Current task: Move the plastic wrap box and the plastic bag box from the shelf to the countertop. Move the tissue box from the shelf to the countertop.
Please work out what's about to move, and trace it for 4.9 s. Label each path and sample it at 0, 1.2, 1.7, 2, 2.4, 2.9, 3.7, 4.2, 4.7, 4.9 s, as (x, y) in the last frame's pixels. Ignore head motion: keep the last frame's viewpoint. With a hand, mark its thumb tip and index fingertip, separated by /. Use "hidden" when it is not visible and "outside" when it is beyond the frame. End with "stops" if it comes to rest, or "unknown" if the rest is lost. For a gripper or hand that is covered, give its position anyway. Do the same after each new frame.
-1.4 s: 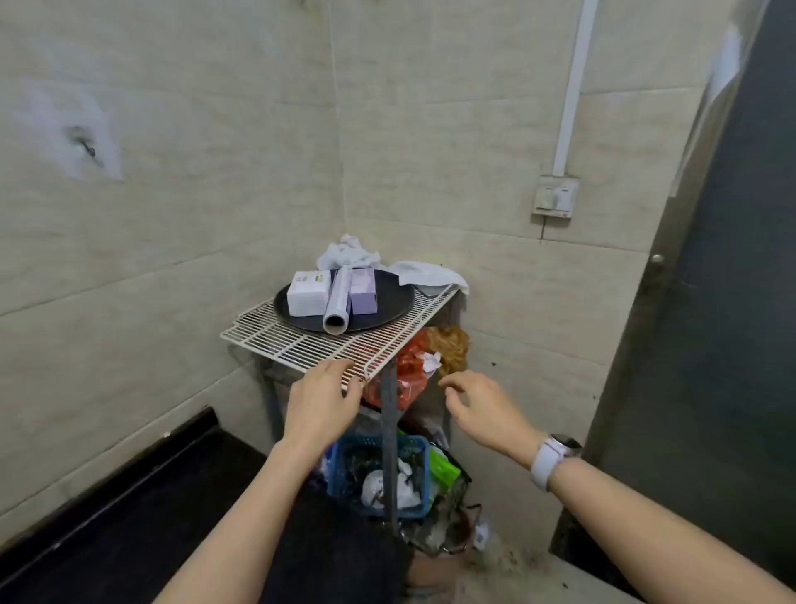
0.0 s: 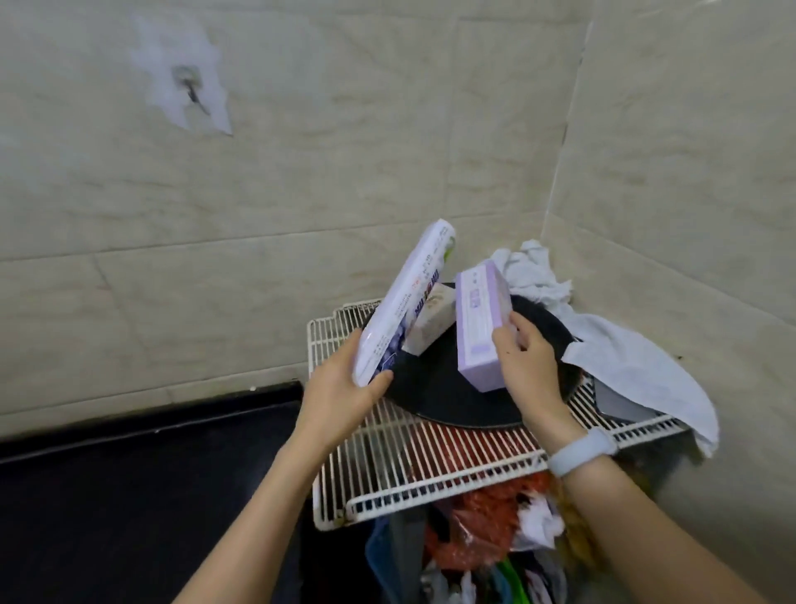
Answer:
printed plastic wrap box (sleeve): (404, 301) hidden outside outside outside stops
purple plastic bag box: (483, 324) outside outside outside outside stops
right hand: (495, 327)/(507, 302) outside outside outside outside outside outside (434, 331)/(437, 317) (396, 315)/(404, 320) (424, 326)/(428, 295)

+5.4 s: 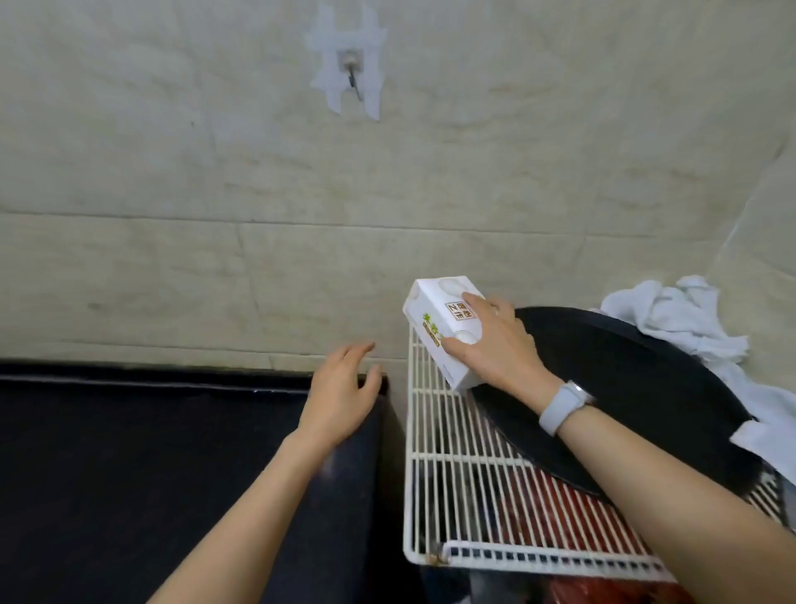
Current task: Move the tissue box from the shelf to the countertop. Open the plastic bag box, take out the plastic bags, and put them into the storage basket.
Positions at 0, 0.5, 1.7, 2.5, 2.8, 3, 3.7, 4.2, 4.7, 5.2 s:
white tissue box: (448, 326) outside outside stops
left hand: (376, 363)/(372, 337) outside outside outside outside outside outside outside outside outside
right hand: (441, 338)/(460, 292) outside outside outside outside outside outside outside outside outside

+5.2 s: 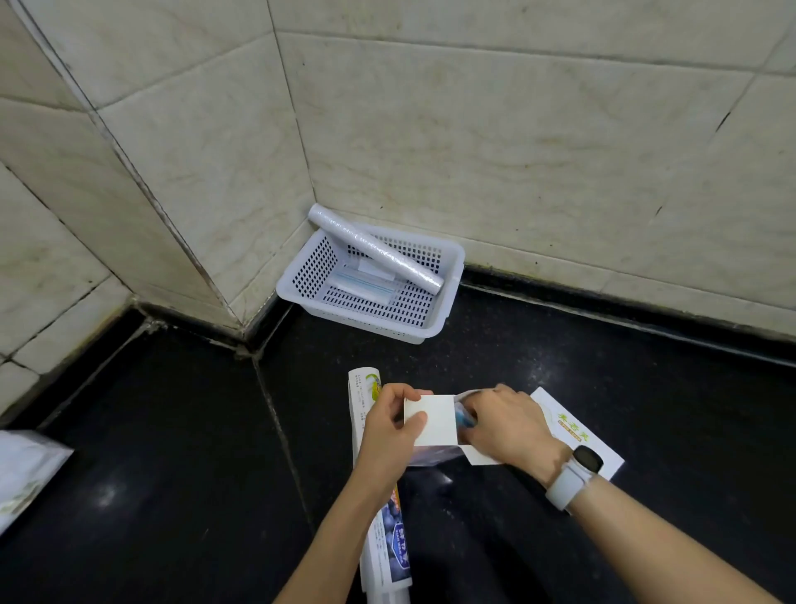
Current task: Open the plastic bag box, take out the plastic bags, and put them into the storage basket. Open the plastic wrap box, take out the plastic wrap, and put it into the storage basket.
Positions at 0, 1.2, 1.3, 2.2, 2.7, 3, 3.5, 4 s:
printed plastic wrap box (sleeve): (387, 517) (387, 517) (387, 517) (387, 487) (413, 449) (410, 435) (407, 407) (374, 419)
purple plastic bag box: (434, 427) (292, 380) stops
pale lilac plastic wrap roll: hidden hidden hidden hidden (394, 482) (375, 490) (312, 491) (354, 363)
bundle of blue-striped plastic bags: (464, 415) (384, 279) (377, 275) (352, 294) stops
left hand: (423, 415)/(423, 399) (311, 342)/(310, 326) (313, 325)/(305, 300) (324, 409)/(322, 390) (367, 450)/(372, 435) (370, 440)/(376, 424) (303, 423)/(320, 428) (331, 323)/(337, 317)
right hand: (453, 418)/(461, 417) (411, 289)/(418, 274) (400, 283)/(404, 272) (358, 431)/(390, 388) (384, 444)/(397, 396) (406, 422)/(405, 443) (408, 380)/(417, 355) (356, 399)/(363, 370)

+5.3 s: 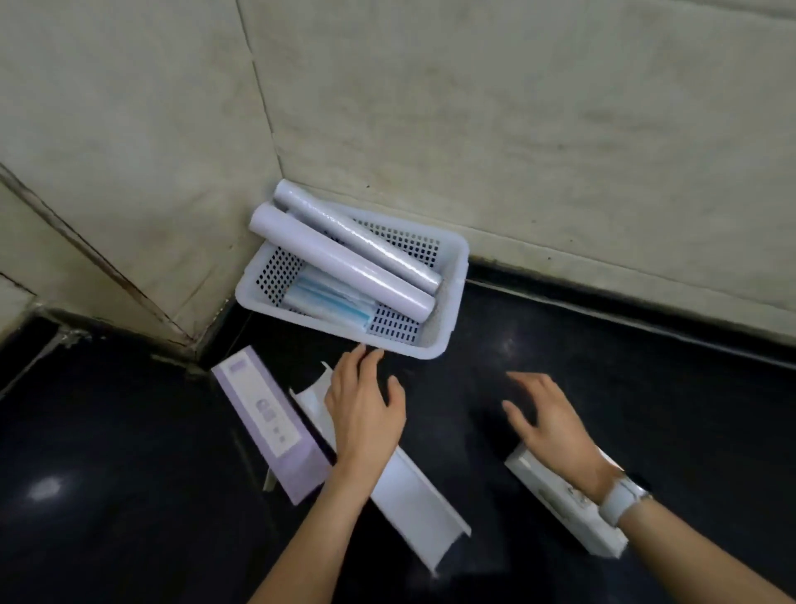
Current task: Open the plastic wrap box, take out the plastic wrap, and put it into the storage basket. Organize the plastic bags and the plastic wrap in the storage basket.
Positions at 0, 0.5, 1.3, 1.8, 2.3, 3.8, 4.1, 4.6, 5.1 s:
white tissue box: (562, 502) (568, 503) (123, 534) (79, 430) (14, 396) (33, 393) stops
pale lilac plastic wrap roll: (342, 263) (342, 263) (342, 263) (342, 263) (342, 263) (343, 223) (351, 232) (305, 207) (303, 193)
shiny clear plastic wrap roll: (358, 237) (358, 237) (358, 237) (358, 237) (358, 237) (358, 237) (358, 237) (341, 210) (347, 210)
bundle of clear zip plastic bags: (342, 288) (342, 288) (342, 288) (342, 288) (342, 288) (342, 288) (342, 288) (342, 288) (362, 290)
left hand: (392, 378)/(379, 349) (494, 483)/(479, 445) (60, 584)/(29, 568) (99, 445)/(76, 405) (116, 391)/(84, 358) (307, 311)/(300, 296) (308, 310)/(297, 293) (309, 303)/(304, 288) (351, 285)/(346, 253)
right hand: (501, 405)/(507, 372) (550, 501)/(597, 429) (243, 510)/(222, 460) (240, 445)/(220, 401) (236, 418)/(224, 392) (378, 265)/(386, 234) (339, 284)/(333, 245) (374, 253)/(371, 212) (371, 251)/(372, 218)

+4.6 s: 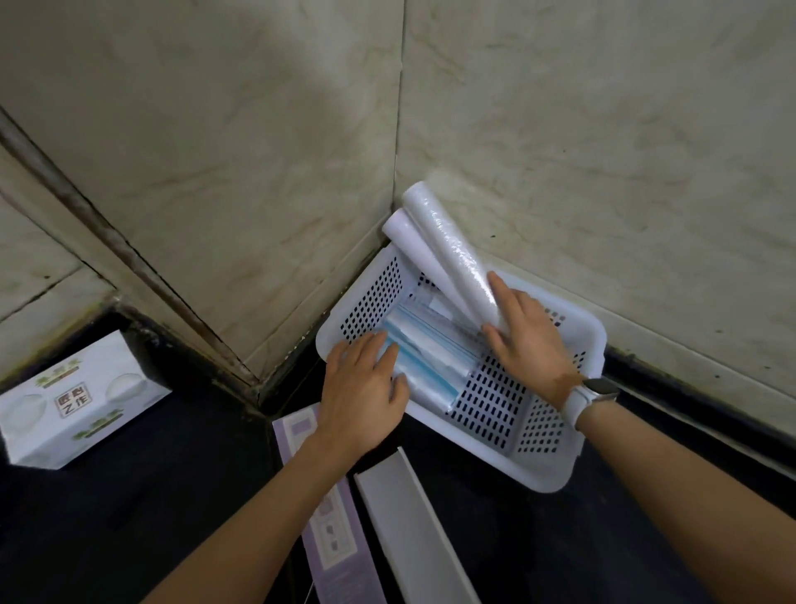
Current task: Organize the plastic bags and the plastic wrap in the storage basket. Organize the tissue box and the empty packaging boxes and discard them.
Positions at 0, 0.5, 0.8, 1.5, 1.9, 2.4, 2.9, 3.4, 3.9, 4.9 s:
pale lilac plastic wrap roll: (423, 259) (426, 257) (427, 257) (469, 295) stops
shiny clear plastic wrap roll: (455, 258) (464, 254) (462, 256) (433, 286) (445, 318) (447, 325) stops
bundle of clear zip plastic bags: (438, 329) (453, 342) (450, 345) (422, 314) (391, 314) (426, 341) (411, 372) (406, 365) (419, 354) (419, 354)
left hand: (398, 370)/(392, 345) (440, 340)/(440, 300) (422, 366)/(427, 311) (364, 334)/(392, 308) (399, 325)/(400, 306) (427, 361)/(398, 336) (385, 371)/(387, 342) (381, 356)/(381, 349) (216, 467)/(224, 433) outside
right hand: (485, 321)/(494, 270) (483, 318)/(492, 276) (483, 319)/(493, 275) (470, 349)/(478, 309) (465, 330)/(470, 290) (437, 331)/(435, 337) (439, 378)/(439, 356) (448, 403)/(411, 374) (279, 496)/(250, 467) outside/(151, 531)

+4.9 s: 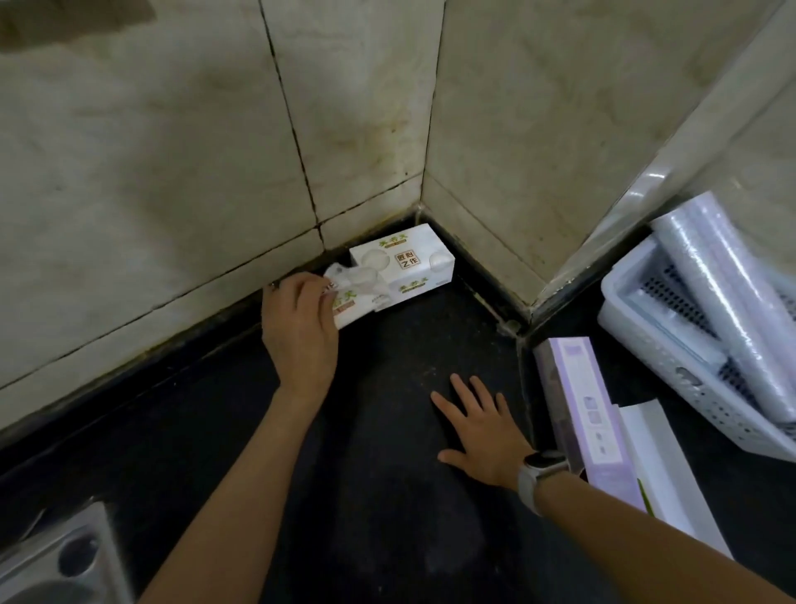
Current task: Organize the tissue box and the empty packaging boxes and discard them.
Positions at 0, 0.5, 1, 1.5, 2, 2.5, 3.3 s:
printed plastic wrap box (sleeve): (669, 473) (669, 473) (669, 473) (669, 473) (670, 502) outside hidden
purple plastic bag box: (587, 417) (587, 417) (587, 417) (587, 417) (584, 398) outside hidden
crumpled soft tissue pack: (348, 293) (408, 242) (414, 240) (410, 241) (410, 241) hidden hidden
left hand: (321, 291)/(322, 285) (408, 272)/(401, 238) (428, 307)/(388, 256) (494, 390)/(478, 357) (639, 477)/(605, 399) outside unknown
right hand: (436, 450)/(432, 386) (444, 441)/(433, 385) (446, 447)/(433, 387) (616, 428)/(601, 399) outside/(765, 564) outside unknown

